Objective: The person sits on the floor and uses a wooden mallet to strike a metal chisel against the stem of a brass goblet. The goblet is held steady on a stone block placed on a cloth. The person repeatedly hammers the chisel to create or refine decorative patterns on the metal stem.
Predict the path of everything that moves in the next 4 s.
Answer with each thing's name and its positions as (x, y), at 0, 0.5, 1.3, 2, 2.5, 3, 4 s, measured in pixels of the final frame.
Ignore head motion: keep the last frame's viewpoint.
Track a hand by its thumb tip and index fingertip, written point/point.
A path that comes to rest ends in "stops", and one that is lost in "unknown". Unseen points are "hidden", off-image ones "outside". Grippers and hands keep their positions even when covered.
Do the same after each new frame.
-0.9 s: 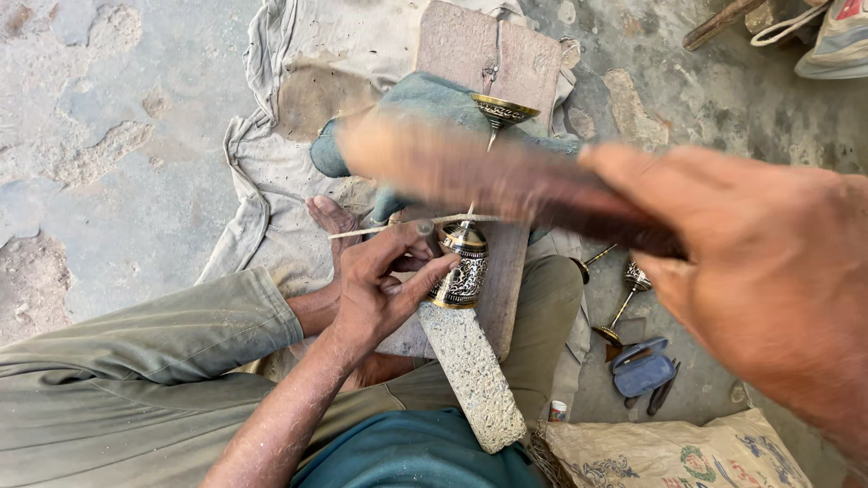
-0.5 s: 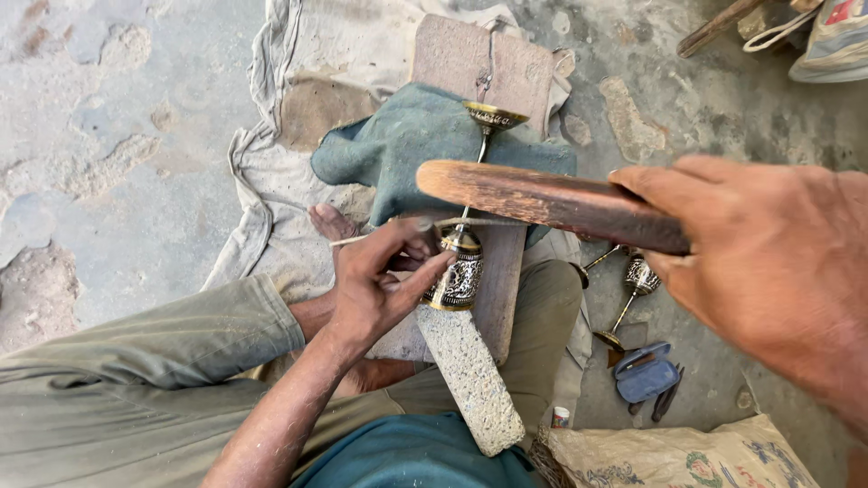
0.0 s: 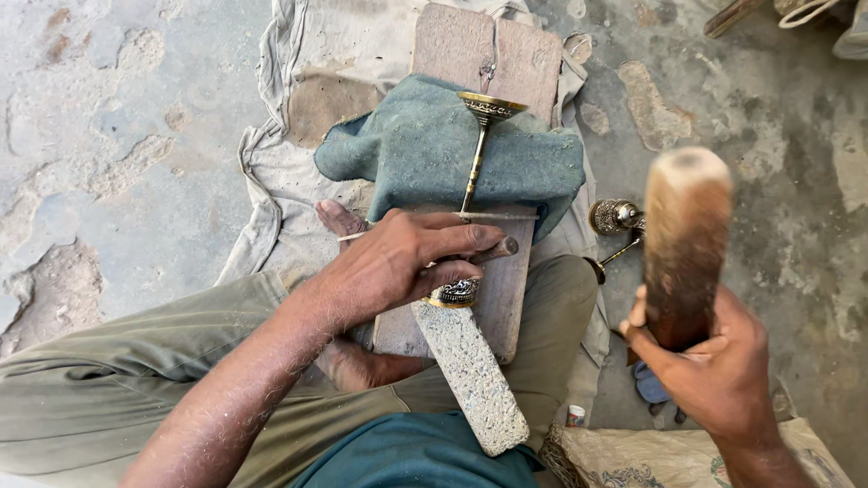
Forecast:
wooden mallet: (685, 251) (609, 266) (708, 224) (612, 261) (774, 207) (684, 223) (633, 241)
right hand: (631, 323)/(647, 290) (651, 320)/(663, 274) (670, 296)/(688, 261) (676, 305)/(681, 271) (681, 295)/(700, 267) (678, 285)/(697, 253) (681, 300)/(685, 263)

